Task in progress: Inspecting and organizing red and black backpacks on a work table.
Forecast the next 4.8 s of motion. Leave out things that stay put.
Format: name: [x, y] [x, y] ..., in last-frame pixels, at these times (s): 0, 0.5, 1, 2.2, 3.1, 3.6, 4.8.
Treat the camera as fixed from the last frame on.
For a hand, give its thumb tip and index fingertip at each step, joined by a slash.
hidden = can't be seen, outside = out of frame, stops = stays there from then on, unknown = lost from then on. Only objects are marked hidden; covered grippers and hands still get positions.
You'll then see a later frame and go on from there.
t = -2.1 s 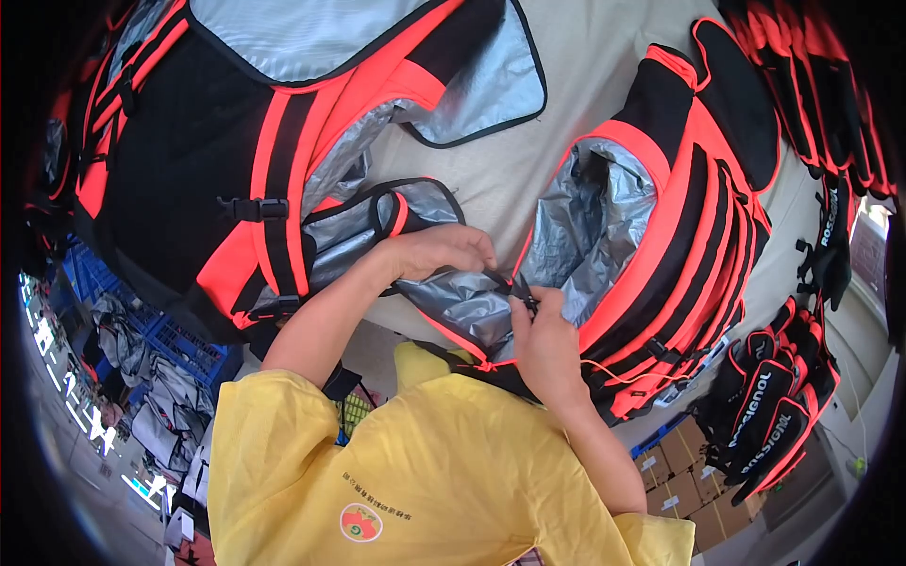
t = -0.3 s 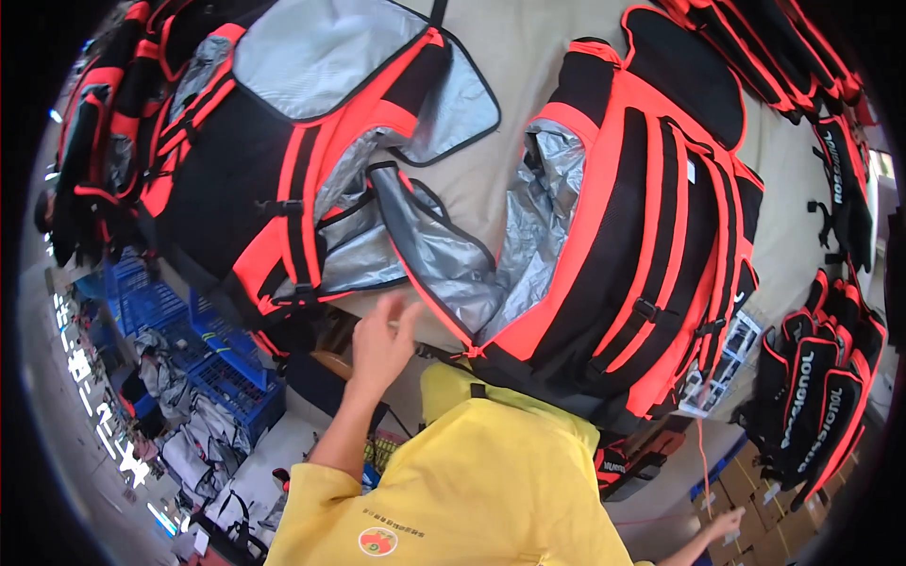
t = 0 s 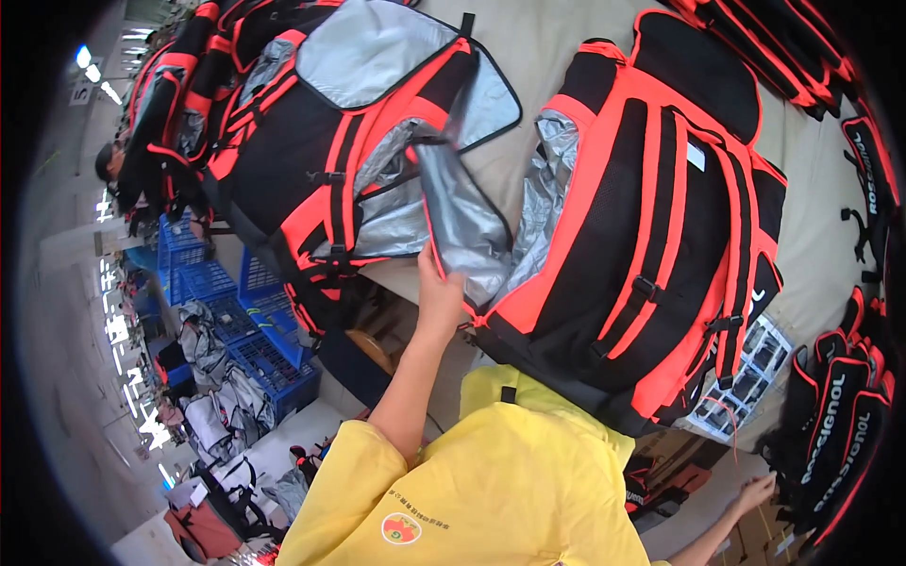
red and black backpack: [637, 233] [661, 248] [667, 240] [659, 224] [664, 190] [662, 228] [650, 247]
black thread snips with orange cord: [769, 480] [775, 403] hidden hidden hidden hidden hidden
left hand: [457, 270]/[435, 239] [445, 276]/[463, 255] [548, 277]/[539, 258] [621, 134]/[614, 100] [613, 142]/[604, 106] [606, 148]/[607, 110] [566, 95]/[566, 79]
right hand: [775, 472]/[768, 472] [774, 402]/[779, 401] [690, 323]/[713, 300] unknown

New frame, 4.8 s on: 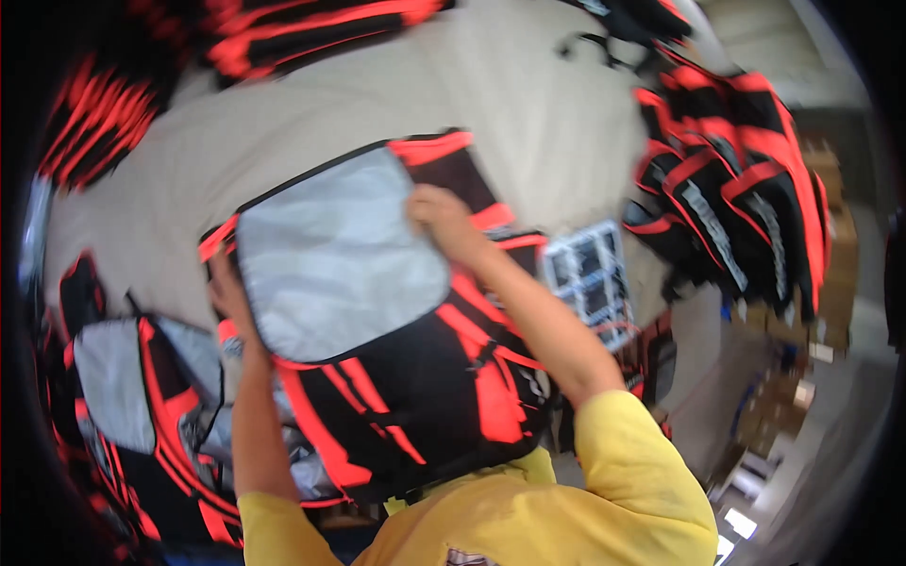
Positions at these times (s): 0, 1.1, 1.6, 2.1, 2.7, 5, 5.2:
red and black backpack: [389, 318] [383, 334] [383, 334] [385, 331] [385, 327] [398, 345] [398, 345]
black thread snips with orange cord: hidden [491, 289] [474, 286] [470, 289] [465, 287] [622, 311] [622, 311]
left hand: [231, 266]/[221, 248] [434, 296]/[457, 302] [444, 302]/[457, 311] [448, 292]/[461, 294] [447, 294]/[461, 293] unknown
right hand: [412, 217]/[412, 226] [489, 284]/[493, 269] [484, 279]/[489, 264] [479, 284]/[479, 269] [477, 282]/[474, 268] unknown

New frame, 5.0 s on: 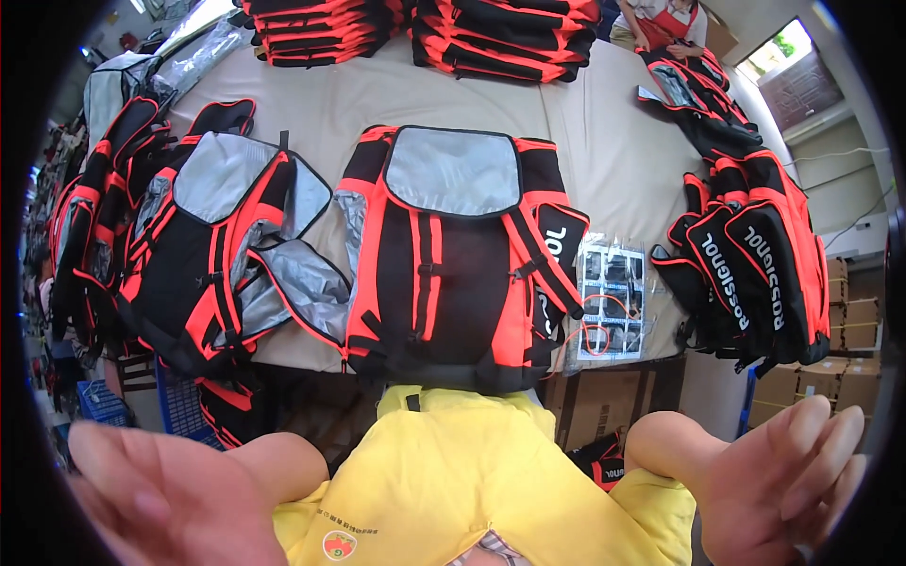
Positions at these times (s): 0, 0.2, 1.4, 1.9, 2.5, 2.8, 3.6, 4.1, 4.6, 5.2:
thin-framed eyeglasses: hidden hidden [442, 401] [445, 401] [443, 384] [428, 380] [464, 373] [465, 365] [523, 356] [656, 465]

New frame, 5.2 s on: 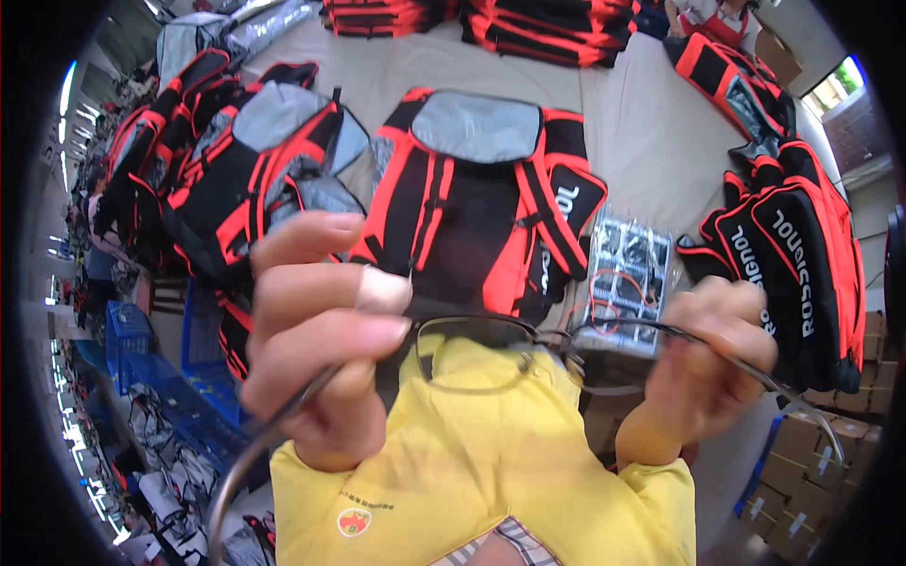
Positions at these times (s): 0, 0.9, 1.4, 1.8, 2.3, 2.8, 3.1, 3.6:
red and black backpack: [478, 205] [478, 205] [467, 199] [475, 177] [478, 183] [481, 188] [481, 185] [471, 185]
left hand: [368, 365]/[379, 319] [162, 294]/[149, 263] [453, 101]/[458, 118] [439, 71]/[444, 75] [443, 179]/[427, 136] [400, 125]/[423, 138] [404, 120]/[433, 129] [394, 121]/[421, 134]
right hand: [675, 346]/[712, 337] [660, 276]/[636, 242] [474, 232]/[493, 209] [476, 235]/[494, 214] [476, 243]/[494, 221] [474, 240]/[493, 219] [484, 238]/[501, 216] [474, 234]/[490, 212]

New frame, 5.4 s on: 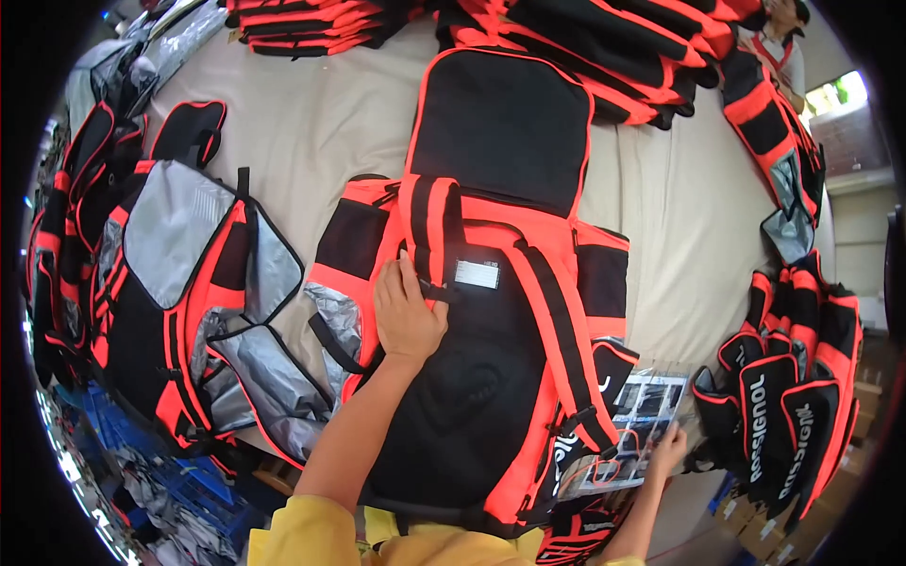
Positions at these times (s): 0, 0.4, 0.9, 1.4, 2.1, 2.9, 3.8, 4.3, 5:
red and black backpack: [474, 318] [457, 328] [459, 328] [459, 327] [460, 325] hidden [475, 323] [466, 320] [459, 344]
black thread snips with orange cord: [671, 430] [491, 293] [503, 286] [505, 284] [507, 286] [508, 284] [526, 250] [557, 245] [668, 413]
right hand: [674, 420]/[671, 422] [489, 300]/[505, 282] [502, 281]/[517, 275] [503, 279]/[516, 275] [502, 282]/[513, 278] [504, 278]/[512, 274] [531, 262]/[536, 242] [565, 259]/[568, 247] [665, 410]/[680, 406]

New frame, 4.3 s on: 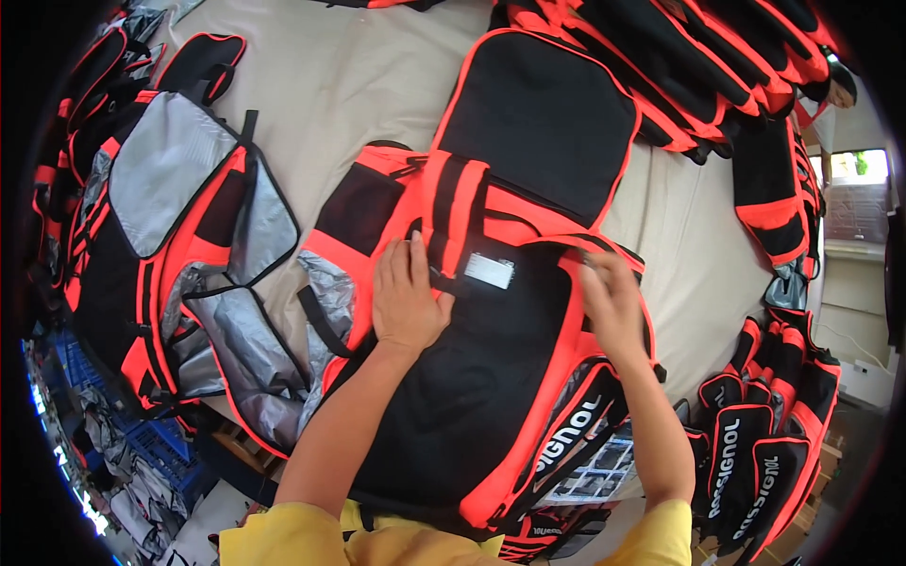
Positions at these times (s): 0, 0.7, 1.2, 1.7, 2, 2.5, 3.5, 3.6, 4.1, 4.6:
red and black backpack: [470, 318] [459, 342] [437, 366] [404, 462] [419, 469] [451, 375] [443, 395] [438, 403] [431, 500] [455, 452]
black thread snips with orange cord: [586, 260] [644, 439] hidden hidden hidden [631, 447] [631, 447] [631, 447] [631, 447] hidden
left hand: [444, 286]/[413, 233] [385, 242]/[388, 226] [303, 337]/[314, 303] [388, 463]/[416, 436] [426, 480]/[470, 438] [401, 352]/[409, 331] [316, 478]/[296, 461] [335, 475]/[313, 460] [310, 478]/[304, 460] [300, 479]/[306, 467]
right hand: [585, 274]/[589, 262] [641, 435]/[654, 433] [578, 436]/[615, 403] [517, 483]/[555, 412] [459, 478]/[510, 412] [467, 520]/[484, 511] [466, 524]/[474, 527] [477, 529]/[479, 531] outside/[513, 564] [516, 555]/[534, 540]

